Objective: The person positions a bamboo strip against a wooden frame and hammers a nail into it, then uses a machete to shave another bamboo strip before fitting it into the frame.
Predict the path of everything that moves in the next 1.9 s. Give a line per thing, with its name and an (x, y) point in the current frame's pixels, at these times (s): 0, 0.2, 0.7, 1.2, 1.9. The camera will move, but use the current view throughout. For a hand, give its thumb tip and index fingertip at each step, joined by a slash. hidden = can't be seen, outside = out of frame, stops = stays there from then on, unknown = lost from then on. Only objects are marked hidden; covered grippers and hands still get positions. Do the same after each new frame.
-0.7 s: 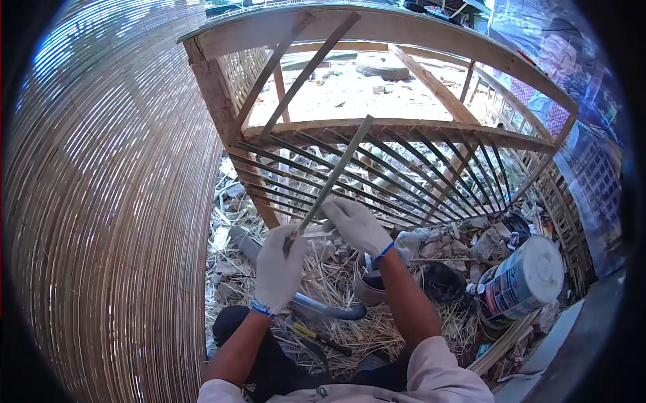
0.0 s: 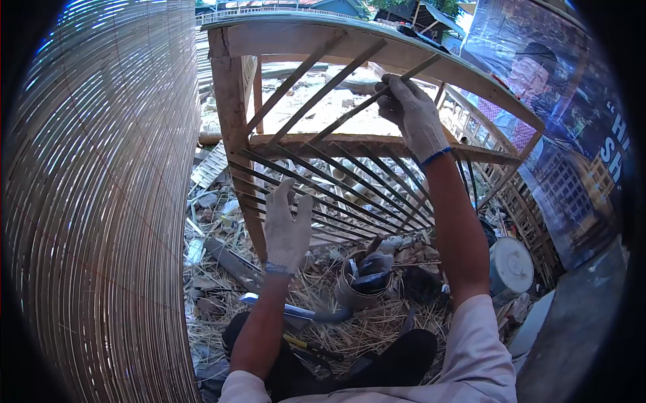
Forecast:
thin green bamboo strip: (373, 99) (361, 99) (324, 178) (326, 183) (364, 98)
left hand: (305, 198)/(290, 182) (297, 197)/(282, 179) (292, 188)/(299, 179) (320, 205)/(325, 199) (311, 176)/(302, 154)
right hand: (394, 78)/(383, 78) (378, 80)/(370, 80) (357, 165)/(343, 165) (335, 176)/(329, 169) (429, 64)/(424, 60)

